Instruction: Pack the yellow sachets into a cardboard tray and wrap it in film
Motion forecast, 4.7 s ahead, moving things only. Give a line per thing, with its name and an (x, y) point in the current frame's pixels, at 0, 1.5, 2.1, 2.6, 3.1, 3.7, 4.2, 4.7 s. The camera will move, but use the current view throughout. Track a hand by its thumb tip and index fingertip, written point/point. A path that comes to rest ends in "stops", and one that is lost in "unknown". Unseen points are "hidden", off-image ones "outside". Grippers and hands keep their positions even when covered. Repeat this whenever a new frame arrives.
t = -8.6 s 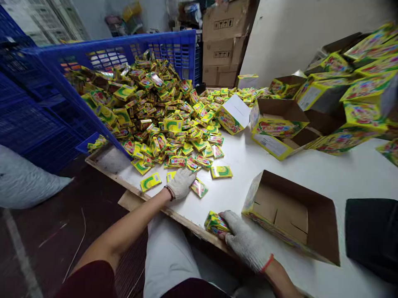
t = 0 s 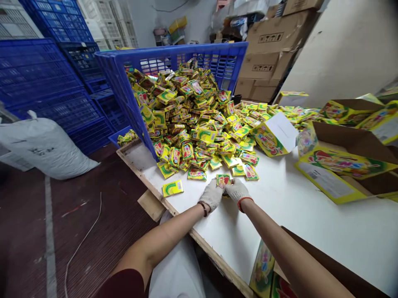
open cardboard display tray: (305, 269) (305, 269) (305, 269) (305, 269) (305, 269) outside outside outside
stack of yellow sachets: (225, 181) (203, 203) (201, 209) (203, 211) (214, 201) (309, 282) (297, 270) (304, 277)
small bunch of yellow sachets: hidden hidden hidden hidden hidden hidden (251, 172) (277, 188)
left hand: (219, 183)/(218, 186) (194, 177)/(191, 181) (189, 175)/(183, 166) (197, 180)/(198, 190) (186, 179)/(194, 178) (283, 252)/(270, 232) (245, 177)/(247, 169) (284, 202)/(279, 181)
right hand: (222, 186)/(226, 184) (214, 209)/(199, 191) (210, 218)/(201, 194) (207, 222)/(203, 186) (218, 217)/(217, 189) (304, 269)/(288, 271) (291, 268)/(281, 267) (342, 254)/(312, 233)

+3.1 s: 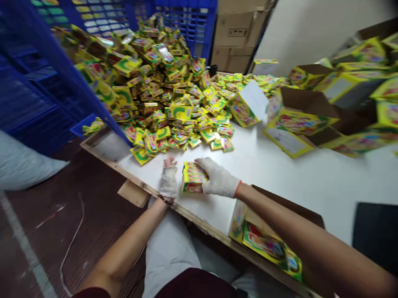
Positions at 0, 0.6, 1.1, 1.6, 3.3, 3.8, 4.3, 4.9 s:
open cardboard display tray: (277, 232) (299, 246) (293, 236) stops
stack of yellow sachets: (195, 177) (273, 223) (265, 217) (270, 220) stops
small bunch of yellow sachets: hidden hidden (234, 142) (272, 153) hidden hidden hidden hidden
left hand: (166, 161)/(175, 159) (254, 206)/(245, 193) (224, 149)/(225, 142) (255, 165)/(251, 148) unknown
right hand: (199, 191)/(197, 165) (269, 215)/(258, 218) (260, 216)/(253, 217) (297, 197)/(276, 186) unknown

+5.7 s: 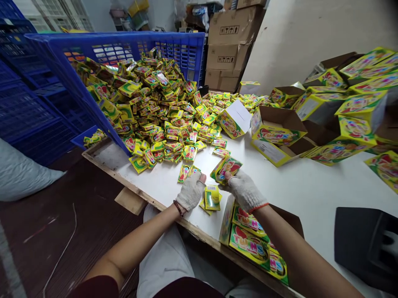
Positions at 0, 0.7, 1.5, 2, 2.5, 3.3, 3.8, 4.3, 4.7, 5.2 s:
stack of yellow sachets: (225, 171) (222, 177) (200, 208) (187, 206) (184, 204) (183, 196) (185, 197) (182, 187) (194, 185) (295, 205)
left hand: (209, 178)/(206, 183) (207, 185)/(203, 179) (195, 179)/(186, 171) (182, 189)/(183, 188) (183, 177)/(180, 167) (182, 184)/(184, 178) (173, 174)/(177, 172) (182, 181)/(174, 170) (197, 199)/(190, 165) (274, 212)/(259, 198)
right hand: (222, 173)/(221, 170) (227, 179)/(224, 171) (206, 211)/(202, 199) (197, 210)/(189, 197) (191, 210)/(184, 194) (189, 206)/(182, 184) (189, 202)/(184, 183) (179, 206)/(176, 184) (194, 201)/(194, 179) (313, 210)/(289, 189)

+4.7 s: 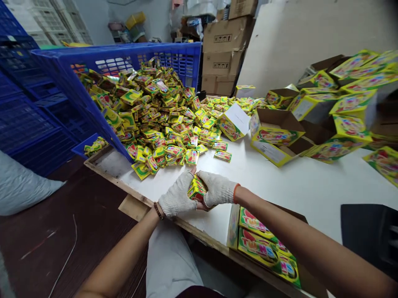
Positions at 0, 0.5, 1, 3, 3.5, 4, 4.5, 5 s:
stack of yellow sachets: (198, 190) (308, 207) (290, 218) (258, 203) stops
small bunch of yellow sachets: hidden (196, 157) (196, 157) (196, 157) (196, 157) (197, 152) (307, 207) (286, 221)
left hand: (202, 204)/(193, 170) (280, 213)/(263, 200) (269, 238)/(260, 220) (250, 209)/(246, 199) (247, 201)/(241, 190) (209, 164)/(201, 153) (275, 202)/(301, 189) (272, 227)/(270, 207)
right hand: (199, 206)/(198, 184) (317, 209)/(292, 189) (303, 221)/(281, 206) (263, 203)/(260, 210) (268, 205)/(256, 207) unknown

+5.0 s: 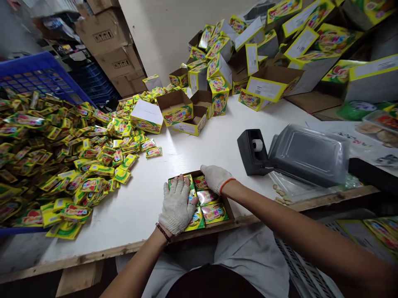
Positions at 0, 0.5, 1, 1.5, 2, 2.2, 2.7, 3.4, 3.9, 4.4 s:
loose handful of yellow sachets: hidden hidden hidden hidden hidden hidden hidden (125, 190) (133, 203) (122, 210)
yellow sachet: hidden hidden hidden hidden hidden hidden hidden hidden (200, 206) (213, 193)
left hand: (193, 196)/(188, 180) (195, 197)/(188, 180) (198, 197)/(189, 180) (197, 197)/(188, 180) (197, 197)/(188, 180) (197, 198)/(188, 180) (189, 196)/(182, 178) (134, 190)/(121, 180) (131, 204)/(132, 200) (202, 229)/(191, 201)
right hand: (206, 181)/(203, 174) (204, 181)/(203, 180) (201, 183)/(201, 182) (207, 188)/(204, 182) (204, 189)/(204, 184) (203, 191)/(203, 185) (203, 202)/(204, 192) (202, 205)/(199, 192) (190, 198)/(193, 190) (216, 193)/(214, 192)

